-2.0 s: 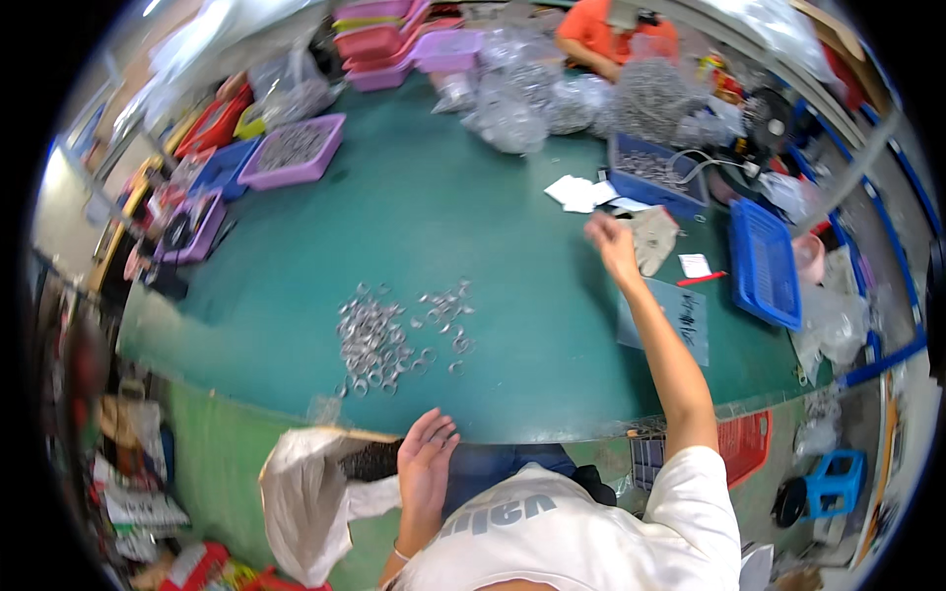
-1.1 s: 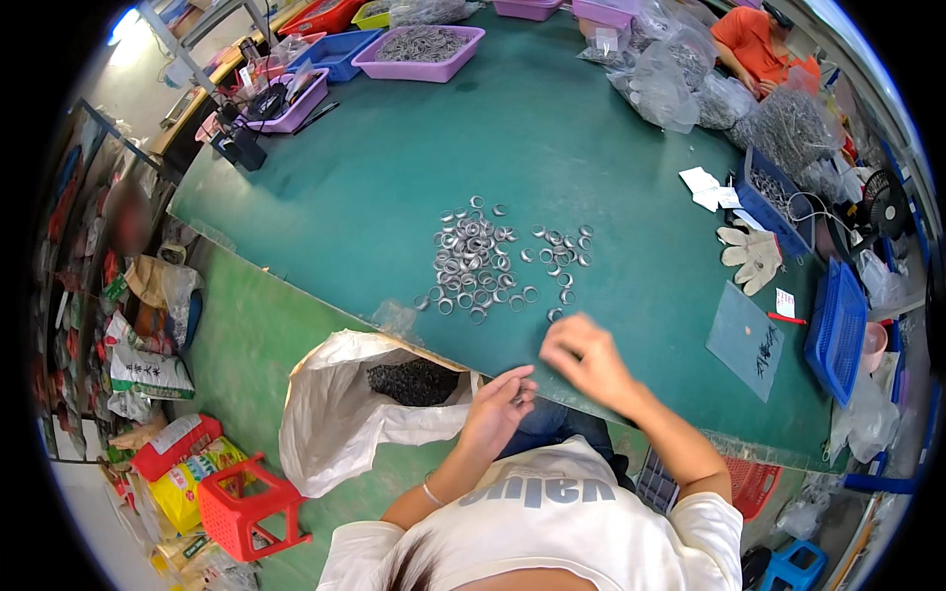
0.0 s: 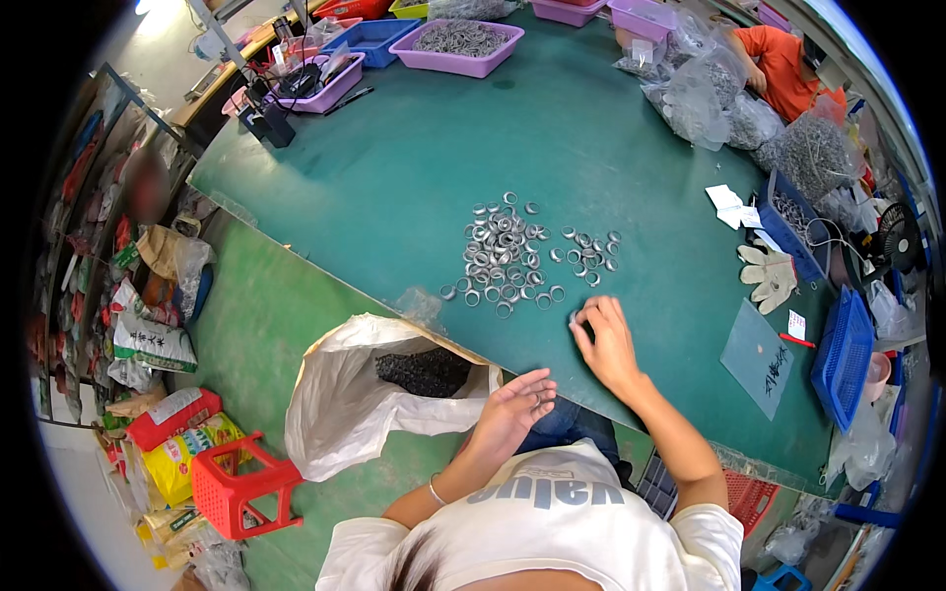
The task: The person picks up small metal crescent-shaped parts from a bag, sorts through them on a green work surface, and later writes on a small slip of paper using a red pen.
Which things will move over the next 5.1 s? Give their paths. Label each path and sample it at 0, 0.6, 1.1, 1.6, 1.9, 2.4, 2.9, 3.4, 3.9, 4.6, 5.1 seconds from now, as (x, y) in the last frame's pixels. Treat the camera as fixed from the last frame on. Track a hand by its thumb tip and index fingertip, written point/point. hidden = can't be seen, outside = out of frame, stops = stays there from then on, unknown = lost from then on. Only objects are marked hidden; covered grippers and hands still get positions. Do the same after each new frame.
small gray metal ring: (593, 279) (590, 285) (572, 320) (568, 357) (571, 365) (567, 356) (547, 361) hidden hidden hidden hidden
small gray metal ring: hidden hidden hidden hidden hidden hidden hidden hidden (563, 280) (566, 280) (528, 347)
left hand: (537, 392)/(547, 371) (429, 383)/(432, 366) (459, 376)/(457, 351) (555, 367)/(565, 339) (556, 371)/(569, 344) (552, 363)/(566, 340) (550, 354)/(561, 338) (436, 379)/(428, 358) (524, 377)/(538, 364) (516, 377)/(532, 364) (457, 384)/(459, 363)
right hand: (570, 332)/(578, 326) (592, 296)/(595, 290) (576, 336)/(581, 324) (569, 371)/(585, 349) (571, 379)/(591, 354) (570, 373)/(582, 350) (590, 303)/(596, 300) (593, 266)/(592, 259) (538, 383)/(541, 378) (575, 289)/(570, 279) (538, 361)/(536, 353)

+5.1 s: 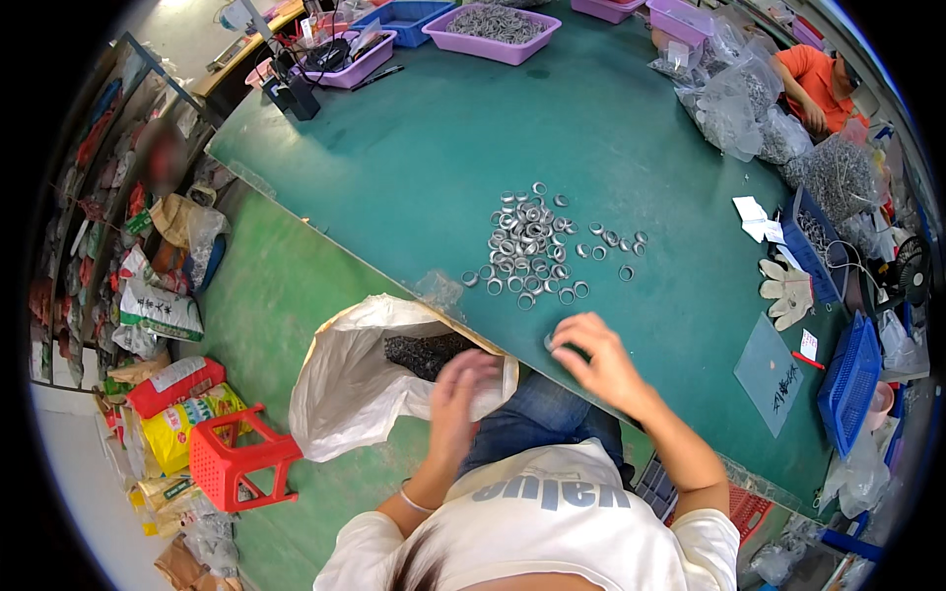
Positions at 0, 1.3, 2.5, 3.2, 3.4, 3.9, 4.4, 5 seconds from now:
small gray metal ring: hidden (571, 324) (530, 370) hidden hidden hidden hidden hidden
left hand: (473, 372)/(477, 350) (472, 373)/(478, 352) (526, 361)/(539, 348) (515, 364)/(531, 348) (531, 370)/(544, 351) (530, 372)/(540, 357) (533, 362)/(548, 351) (448, 369)/(441, 342)
right hand: (558, 356)/(557, 347) (573, 324)/(577, 318) (564, 300)/(567, 293) (525, 353)/(525, 339) (527, 264)/(524, 232) (590, 285)/(583, 272) (592, 298)/(593, 288) (575, 339)/(576, 333)

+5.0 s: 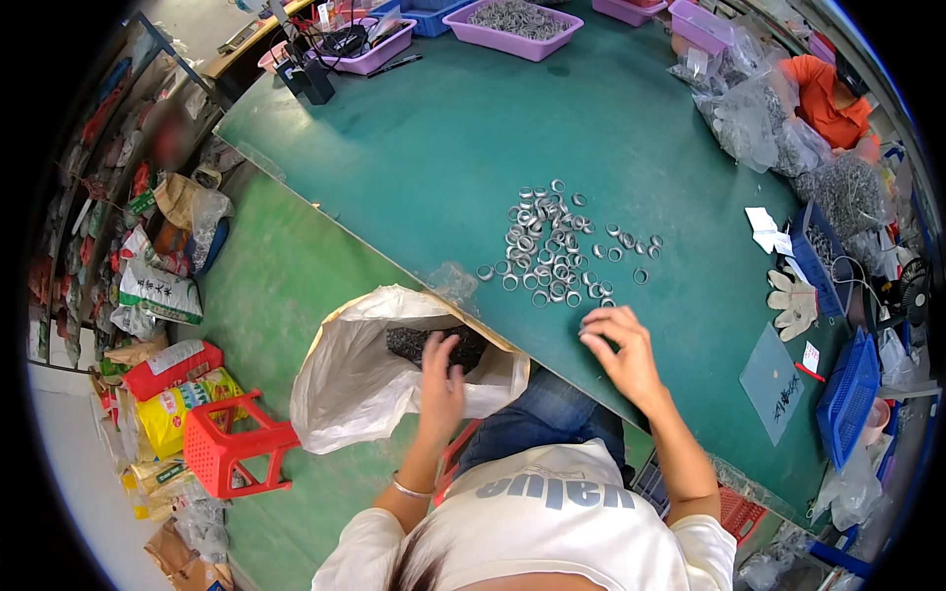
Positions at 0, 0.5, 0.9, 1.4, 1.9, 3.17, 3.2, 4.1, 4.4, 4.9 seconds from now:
small gray metal ring: hidden hidden (607, 304) (607, 310) (557, 390) hidden hidden hidden hidden hidden
small gray metal ring: hidden hidden hidden hidden (606, 292) (569, 386) (567, 380) hidden hidden hidden
small gray metal ring: hidden hidden hidden hidden hidden (623, 298) (596, 325) hidden hidden hidden
small gray metal ring: hidden hidden hidden hidden hidden (653, 252) (653, 252) (660, 248) (586, 332) (572, 359)
left hand: (455, 365)/(451, 337) (554, 380)/(573, 371) (550, 376)/(562, 361) (488, 370)/(494, 348) (558, 372)/(575, 363) (577, 366)/(591, 353) (578, 362)/(590, 349) (501, 366)/(505, 343) (569, 339)/(583, 326) (577, 339)/(585, 326)
right hand: (587, 339)/(587, 333) (592, 304)/(597, 295) (604, 316)/(614, 310) (605, 322)/(611, 313) (601, 299)/(609, 293) (614, 310)/(616, 304) (599, 325)/(601, 319) (655, 254)/(661, 246) (589, 339)/(590, 324) (603, 316)/(611, 309)

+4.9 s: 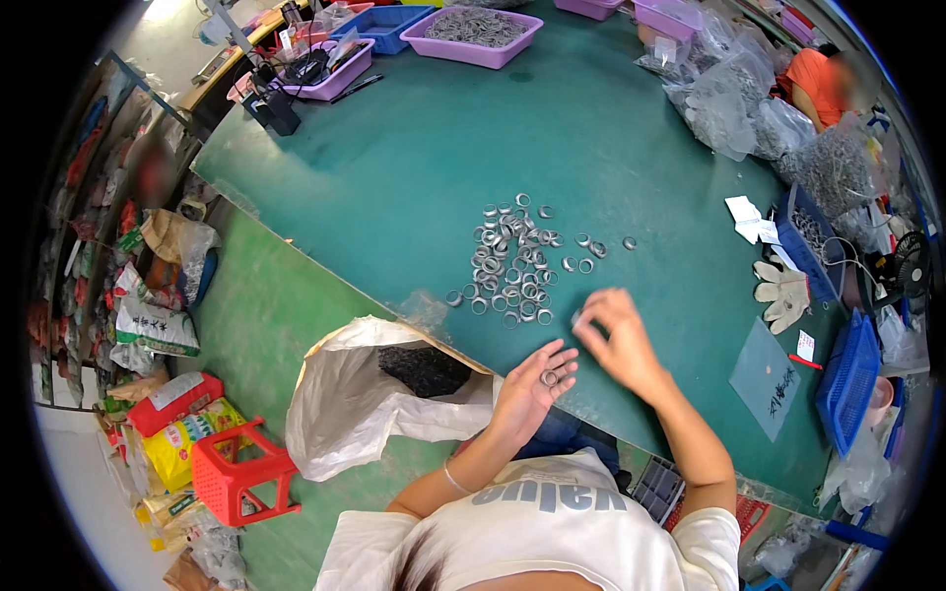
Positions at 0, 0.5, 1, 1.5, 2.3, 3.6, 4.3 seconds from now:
small gray metal ring: (548, 378) (421, 392) hidden hidden hidden hidden hidden
left hand: (553, 356)/(563, 341) (428, 385)/(427, 367) (538, 360)/(556, 346) (542, 355)/(554, 343) (526, 369)/(547, 360) (450, 382)/(455, 362) (527, 373)/(541, 358)
right hand: (580, 330)/(587, 323) (604, 267)/(608, 253) (576, 305)/(574, 298) (556, 372)/(553, 362) (544, 375)/(544, 367) (554, 323)/(556, 316) (541, 357)/(545, 351)

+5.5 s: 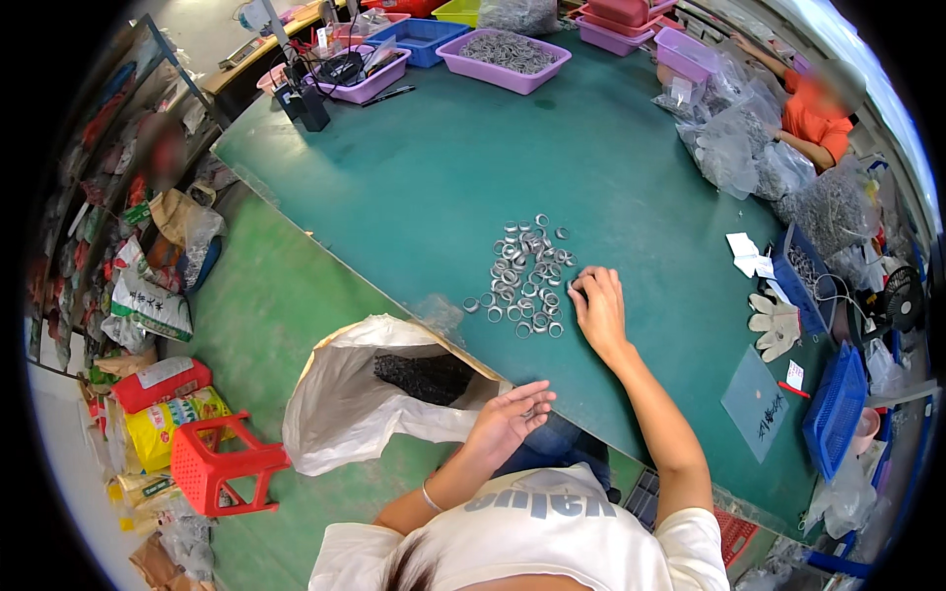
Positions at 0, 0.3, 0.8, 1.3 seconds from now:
small gray metal ring: (572, 287) (569, 304) (563, 337) (554, 377)
small gray metal ring: hidden hidden (584, 307) (612, 359)
left hand: (530, 394)/(545, 382) (513, 386)/(530, 371) (533, 399)/(546, 386) (569, 379)/(577, 357)
right hand: (573, 289)/(577, 283) (537, 362)/(540, 356) (586, 305)/(580, 315) (611, 357)/(609, 365)

